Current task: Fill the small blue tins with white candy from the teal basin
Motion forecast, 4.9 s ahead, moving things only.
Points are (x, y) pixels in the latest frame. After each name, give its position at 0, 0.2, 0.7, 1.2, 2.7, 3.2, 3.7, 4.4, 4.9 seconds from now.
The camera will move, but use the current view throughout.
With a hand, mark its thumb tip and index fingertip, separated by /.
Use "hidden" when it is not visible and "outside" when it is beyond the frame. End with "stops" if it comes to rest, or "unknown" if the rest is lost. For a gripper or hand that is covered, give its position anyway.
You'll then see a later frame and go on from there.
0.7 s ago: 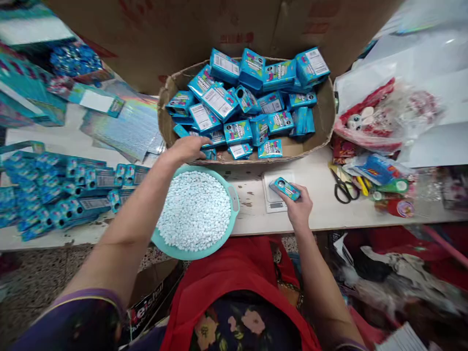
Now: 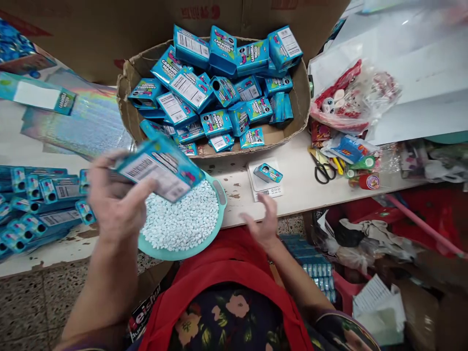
small blue tin: (268, 174) (268, 174) (268, 174) (268, 174) (205, 205) (200, 213) (119, 182) (112, 186) (112, 186)
small blue tin: (159, 170) (208, 214) (256, 210) (246, 201) (246, 201) (246, 201) (246, 201) (245, 203) (190, 219)
left hand: (163, 178)/(131, 154) (200, 216)/(192, 202) (215, 197)/(215, 191) (205, 193)/(204, 190) (177, 209)/(177, 200) (193, 224)/(194, 197) (120, 180)/(103, 178) (190, 190)/(183, 187) (138, 204)/(146, 204)
right hand: (243, 216)/(261, 194) (213, 234)/(227, 198) (249, 218)/(258, 210) (252, 208)/(271, 194) (206, 213)/(211, 195) (201, 220)/(207, 195) (266, 196)/(272, 187) (245, 201)/(253, 189) (180, 231)/(182, 214)

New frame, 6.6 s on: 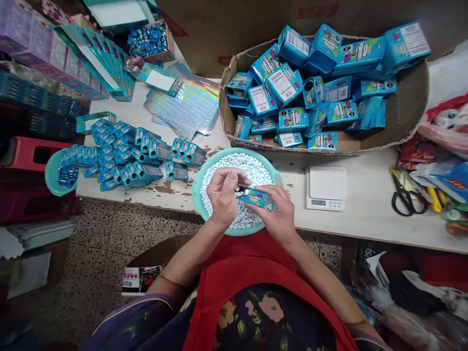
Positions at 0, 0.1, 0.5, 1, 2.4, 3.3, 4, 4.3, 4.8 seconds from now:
small blue tin: (255, 198) (255, 199) (270, 199) (271, 199) (258, 197) (265, 195) (266, 195) (269, 193) (324, 188)
left hand: (234, 173)/(241, 178) (238, 174)/(246, 181) (245, 170)/(247, 171) (246, 175)/(243, 181) (235, 166)/(241, 185) (241, 159)/(242, 175) (259, 170)/(263, 178) (259, 176)/(267, 176) (256, 176)/(251, 171)
right hand: (249, 203)/(254, 190) (250, 201)/(254, 189) (266, 207)/(275, 192) (266, 206)/(273, 193) (251, 202)/(257, 189) (264, 201)/(271, 188) (263, 200)/(269, 186) (266, 198)/(273, 184) (321, 192)/(334, 184)

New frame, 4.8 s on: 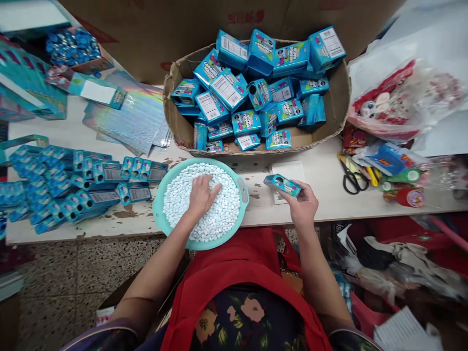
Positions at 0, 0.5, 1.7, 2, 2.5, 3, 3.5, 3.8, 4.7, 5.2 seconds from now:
small blue tin: (152, 171) (152, 171) (152, 171) (152, 171) (152, 171) (152, 171) (141, 176) (121, 181) (90, 167) (77, 176)
small blue tin: (283, 185) (293, 177) (241, 202) (219, 206) (224, 201) (122, 221) (129, 202) (111, 207) (82, 193) (74, 197)
bunch of small blue tins: (134, 178) (134, 178) (134, 178) (134, 178) (134, 178) (134, 178) (117, 182) (96, 184) (61, 172) (57, 174)
left hand: (219, 184)/(215, 179) (210, 182)/(210, 185) (182, 169)/(199, 186) (174, 181)/(194, 191) (205, 203)/(199, 182) (138, 217)/(121, 220) (144, 199)/(118, 202) (132, 202)/(91, 218) (107, 193)/(68, 208) unknown
right hand: (279, 190)/(290, 181) (316, 192)/(327, 186) (241, 209)/(245, 195) (219, 211)/(220, 198) (219, 208)/(225, 193) (165, 168)/(147, 146) (148, 183)/(122, 164) (123, 192)/(104, 163) unknown

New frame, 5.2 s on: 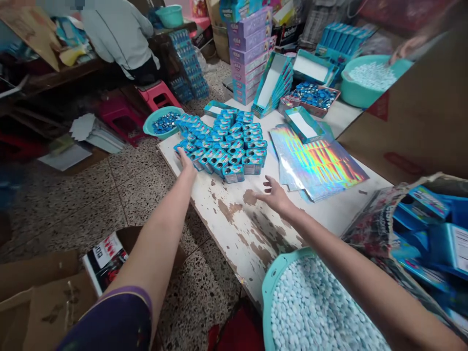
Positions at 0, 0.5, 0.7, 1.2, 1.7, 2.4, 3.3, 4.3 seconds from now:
handful of white candy: hidden hidden hidden hidden (343, 300) outside outside outside
right hand: (253, 193)/(266, 176) outside outside outside unknown

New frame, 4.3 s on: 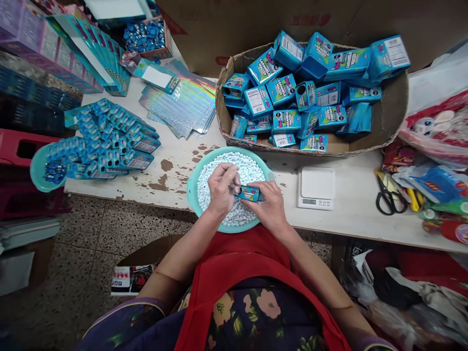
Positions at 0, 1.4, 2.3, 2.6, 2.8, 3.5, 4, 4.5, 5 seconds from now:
small blue tin: (249, 193) (242, 199) (243, 200) (244, 202) (242, 203) (247, 202) (323, 188) (329, 182) (329, 182)
left hand: (233, 165)/(235, 170) (224, 169)/(224, 174) (230, 169)/(230, 180) (231, 172)/(233, 185) (229, 170)/(231, 180) (226, 170)/(227, 179) (238, 176)/(234, 168) (265, 142)/(268, 130) (281, 125)/(286, 113)
right hand: (243, 198)/(247, 187) (234, 203)/(239, 191) (239, 203)/(242, 194) (239, 204)/(241, 194) (238, 204)/(241, 194) (239, 207)/(244, 195) (318, 191)/(330, 185) (343, 196)/(362, 189) (359, 209)/(368, 206)

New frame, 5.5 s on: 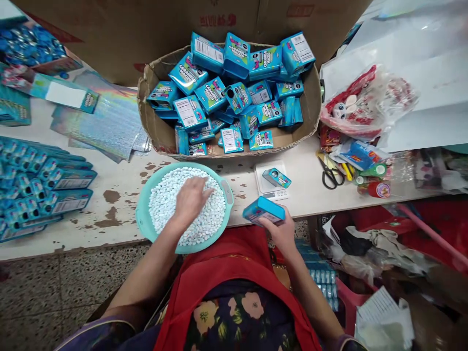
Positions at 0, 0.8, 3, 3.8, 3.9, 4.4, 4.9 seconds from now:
small blue tin: (276, 178) (276, 178) (109, 202) stops
small blue tin: (264, 212) (274, 214) (252, 216) (247, 198) (247, 199) (244, 210) (196, 220)
handful of white candy: hidden hidden hidden hidden hidden (180, 204) (169, 217)
left hand: (217, 195)/(217, 189) (229, 185)/(232, 188) (116, 198)/(104, 203) (209, 212)/(212, 202) (205, 206)/(207, 197) (175, 192)/(180, 192) (163, 202)/(166, 205)
right hand: (260, 217)/(268, 209) (272, 217)/(278, 214) (255, 214)/(256, 213) (251, 206)/(253, 197) (251, 208)/(253, 197) (235, 218)/(250, 200) (188, 225)/(194, 213)

